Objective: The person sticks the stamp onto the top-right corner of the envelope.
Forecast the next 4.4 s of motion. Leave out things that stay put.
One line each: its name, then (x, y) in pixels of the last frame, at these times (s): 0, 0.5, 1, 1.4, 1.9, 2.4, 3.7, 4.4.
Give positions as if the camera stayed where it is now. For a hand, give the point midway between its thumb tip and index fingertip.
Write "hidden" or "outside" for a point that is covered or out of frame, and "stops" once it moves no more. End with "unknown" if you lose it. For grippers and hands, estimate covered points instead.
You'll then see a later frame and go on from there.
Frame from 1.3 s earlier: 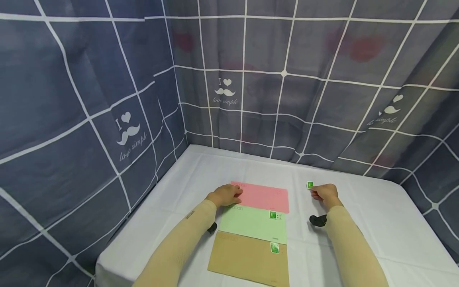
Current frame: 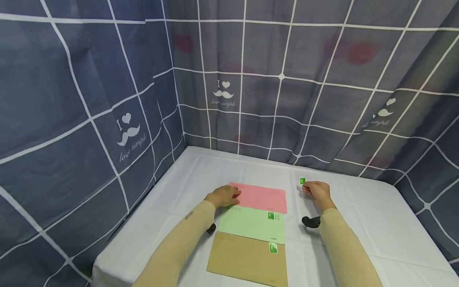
small green postage stamp: (303, 181) (300, 179) (295, 180) (292, 180) (287, 182) (278, 187) (273, 190) (273, 191)
right hand: (305, 185) (302, 184) (297, 183) (294, 184) (288, 186) (280, 192) (274, 193) (273, 193)

